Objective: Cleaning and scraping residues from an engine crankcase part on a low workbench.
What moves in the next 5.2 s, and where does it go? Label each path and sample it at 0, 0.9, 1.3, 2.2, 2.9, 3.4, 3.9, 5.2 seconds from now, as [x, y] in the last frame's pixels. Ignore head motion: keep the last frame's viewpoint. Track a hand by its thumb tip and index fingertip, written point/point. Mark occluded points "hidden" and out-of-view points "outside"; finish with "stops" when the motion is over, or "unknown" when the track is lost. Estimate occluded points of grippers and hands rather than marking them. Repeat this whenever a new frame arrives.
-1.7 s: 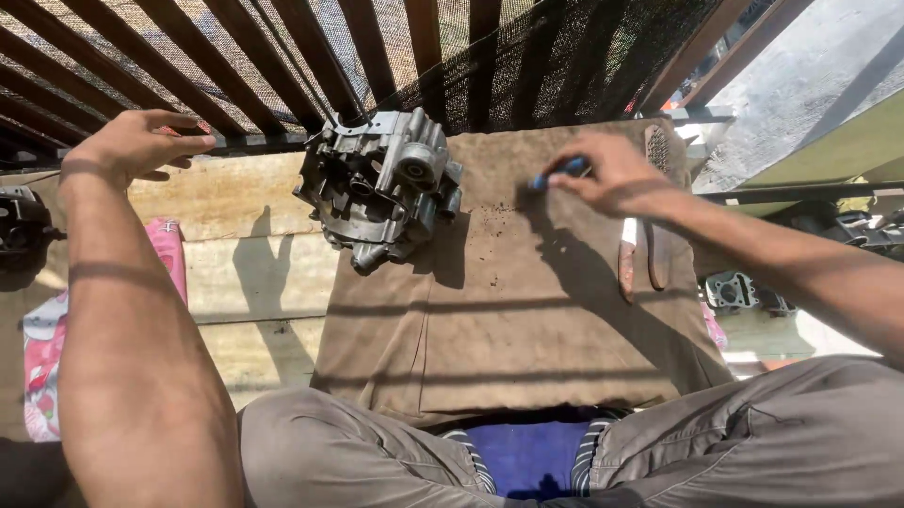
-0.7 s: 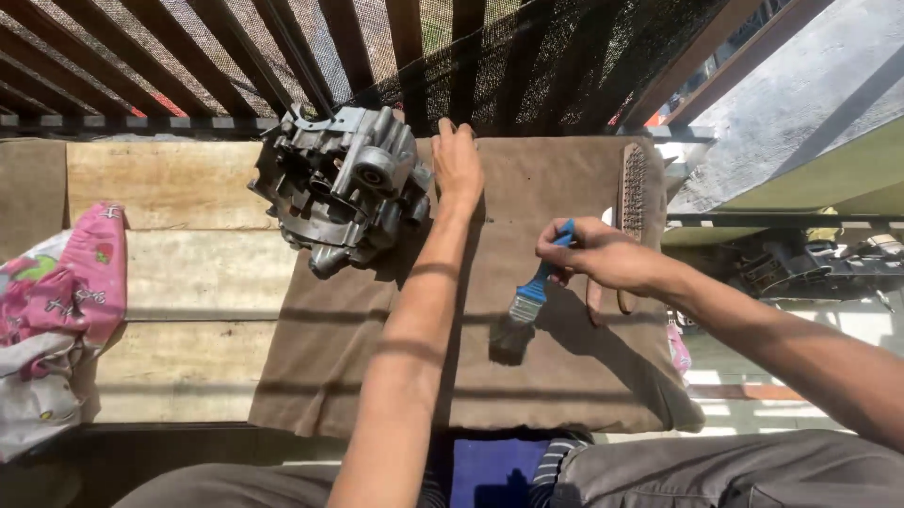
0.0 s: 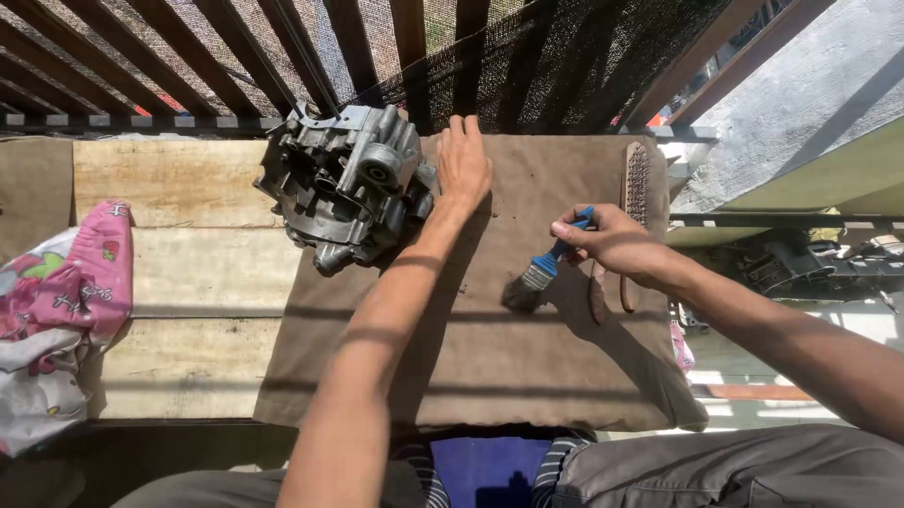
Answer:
blue-handled paintbrush: [547, 264] [522, 162] [449, 299] [623, 80] [543, 123] [534, 122] [458, 255] [480, 215]
left hand: [469, 155]/[473, 125] [417, 450]/[442, 428] [416, 460]/[431, 432] [425, 453]/[441, 430] [429, 452]/[441, 431] [428, 448]/[441, 429] [424, 455]/[437, 432] [428, 454]/[446, 434]
right hand: [558, 223]/[559, 232] [531, 166]/[527, 156] [460, 270]/[456, 271] [620, 92]/[620, 71] [563, 125]/[558, 112] [549, 133]/[549, 118] [490, 239]/[475, 221] [514, 191]/[519, 195]

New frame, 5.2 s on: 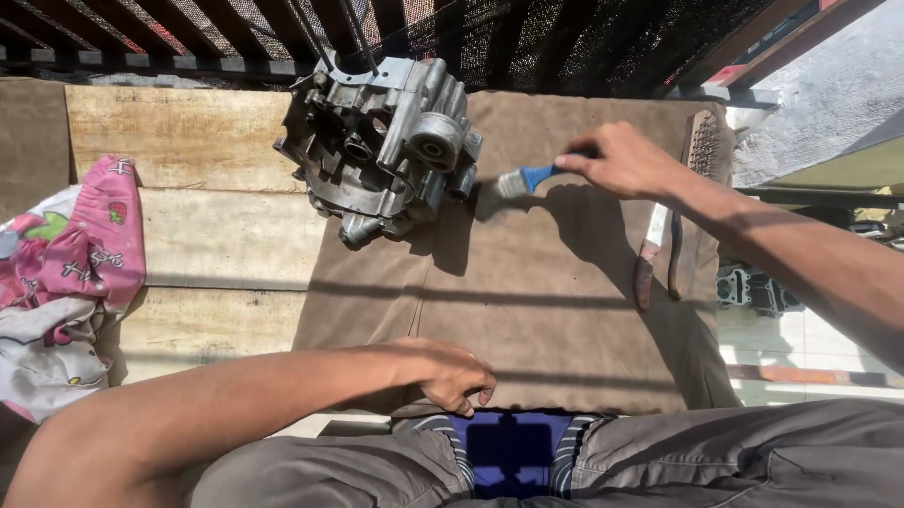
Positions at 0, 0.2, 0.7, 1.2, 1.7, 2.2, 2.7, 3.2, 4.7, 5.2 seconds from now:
blue-handled paintbrush: [531, 178] [598, 78] [635, 87] [485, 235] [531, 299] [616, 110] [600, 150] [587, 314] [584, 204] [607, 205]
left hand: [464, 416]/[480, 398] [460, 420]/[479, 399] [440, 435]/[464, 395] [428, 444]/[449, 402] [427, 438]/[471, 405] [432, 435]/[476, 402] [430, 425]/[470, 399] [437, 419]/[470, 396] stops
right hand: [571, 154]/[574, 158] [627, 95]/[636, 104] [647, 113]/[657, 108] [531, 223]/[531, 227] [573, 258]/[569, 264] [652, 119]/[665, 131] [626, 153]/[655, 159] [611, 283]/[618, 280] [622, 187]/[631, 188] [648, 177]/[657, 181]

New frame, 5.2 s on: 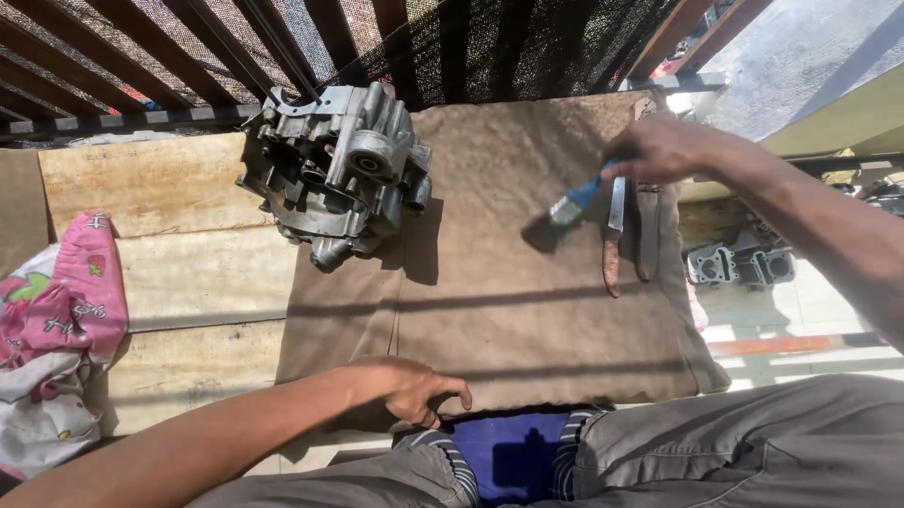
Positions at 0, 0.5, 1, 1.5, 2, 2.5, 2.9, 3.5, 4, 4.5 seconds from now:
blue-handled paintbrush: [578, 200] [574, 180] [619, 130] [509, 134] [509, 129] [532, 171] [588, 65] [567, 122] [499, 331] [542, 144]
left hand: [436, 433]/[465, 406] [435, 434]/[464, 408] [435, 431]/[467, 406] [423, 434]/[464, 411] [436, 432]/[465, 404] [432, 428]/[464, 405] [435, 430]/[464, 406] [427, 431]/[460, 409] [402, 458]/[456, 408] [409, 449]/[432, 432]
right hand: [613, 169]/[624, 172] [611, 143]/[623, 144] [660, 99]/[668, 86] [554, 110]/[555, 113] [560, 91]/[558, 98] [582, 128]/[582, 137] [636, 84]/[632, 89] [602, 121]/[625, 138] [525, 304]/[537, 295] [588, 150]/[598, 154]

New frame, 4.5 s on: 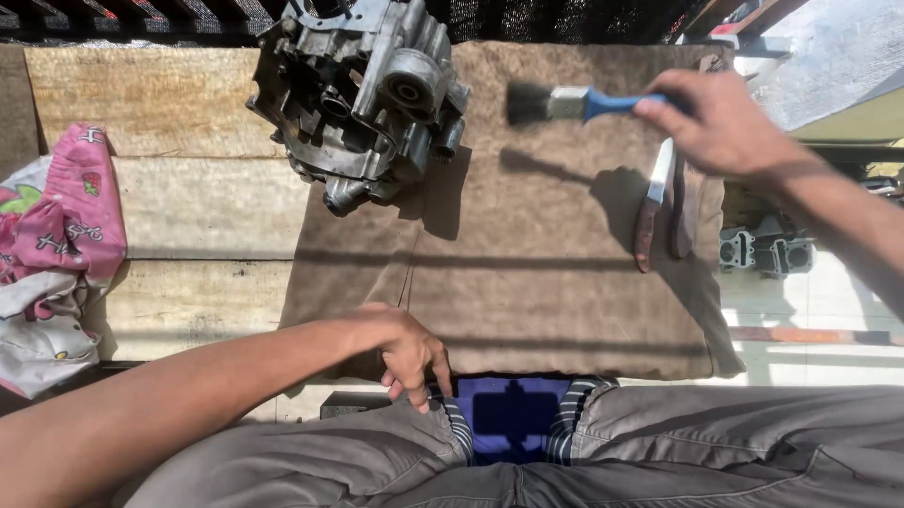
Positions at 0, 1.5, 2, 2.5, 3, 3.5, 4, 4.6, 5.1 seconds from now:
blue-handled paintbrush: [590, 103] [629, 323] [576, 309] [587, 273] [638, 243] [574, 228] [456, 422] [436, 361] [440, 238]
left hand: [417, 409]/[439, 395] [378, 355]/[380, 357] [381, 347]/[377, 350] [390, 345]/[383, 352] [384, 349]/[381, 343] [379, 337]/[372, 341] [366, 306]/[346, 326] [354, 300]/[342, 312] [394, 231]/[365, 247]
right hand: [642, 113]/[650, 119] [648, 284]/[641, 281] [629, 276]/[631, 280] [635, 244]/[648, 249] [654, 212]/[688, 211] [627, 224]/[616, 207] [491, 377]/[480, 364] [501, 357]/[476, 340] [453, 275]/[433, 264]

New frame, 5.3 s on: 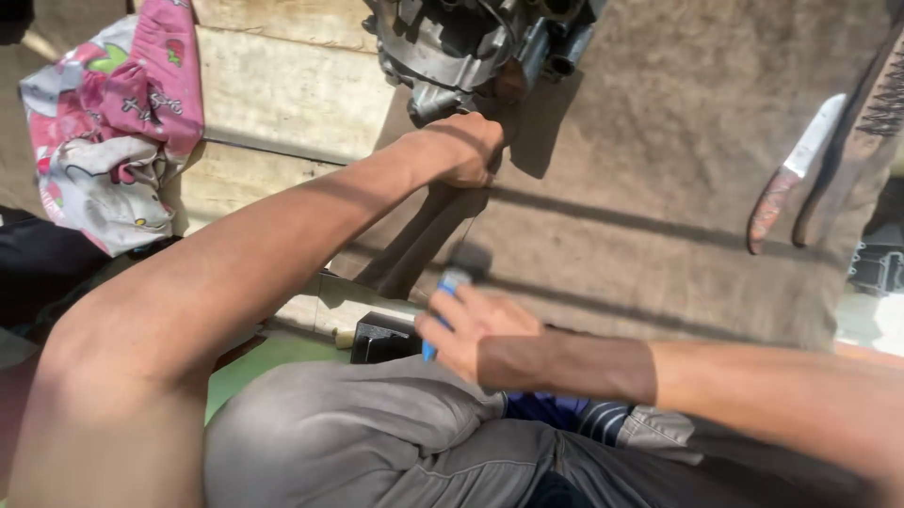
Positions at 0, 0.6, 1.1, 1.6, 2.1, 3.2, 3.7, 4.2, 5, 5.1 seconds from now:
blue-handled paintbrush: [446, 296] [428, 348] [432, 345] [437, 302] [458, 213] [492, 319] [546, 379] [701, 94] outside [766, 78]
left hand: [496, 185]/[485, 167] [494, 181]/[478, 173] [489, 181]/[471, 171] [492, 170]/[469, 171] [410, 169]/[383, 140] [455, 175]/[430, 175] [478, 200]/[462, 195] [514, 270]/[505, 257] stops
right hand: [447, 328]/[428, 311] [452, 385]/[422, 365] [456, 377]/[428, 364] [469, 357]/[431, 344] [449, 279]/[426, 273] [502, 371]/[479, 359] [558, 384]/[542, 366] [717, 67]/[713, 52] outside [813, 38]/[811, 18]

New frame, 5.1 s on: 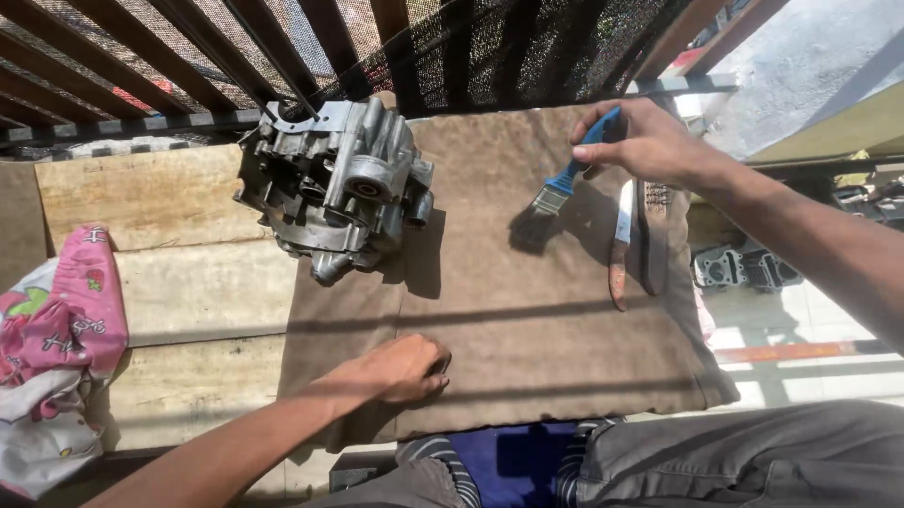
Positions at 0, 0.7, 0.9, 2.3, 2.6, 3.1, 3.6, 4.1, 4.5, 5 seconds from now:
blue-handled paintbrush: [561, 185] [675, 50] [593, 170] [571, 241] stops
metal engine crankcase: [336, 186] [336, 186] [336, 186] [327, 184] [360, 184] [391, 193] [458, 207] [473, 218] [505, 246] [462, 269]
left hand: [439, 379]/[427, 374] [440, 382]/[424, 378] [437, 382]/[424, 376] [247, 123]/[258, 131] [261, 161]/[274, 183] [308, 173]/[286, 202] [361, 167]/[340, 199] [384, 186]/[366, 203] [473, 274]/[438, 259] [432, 117]/[438, 150]
right hand: [587, 145]/[581, 132] [664, 66]/[659, 60] [623, 146]/[617, 132] [368, 193]/[344, 151] [458, 230]/[454, 197] [541, 246]/[524, 227] [620, 167]/[606, 136] [622, 149]/[603, 115] [603, 165]/[588, 135] [559, 173]/[552, 144]

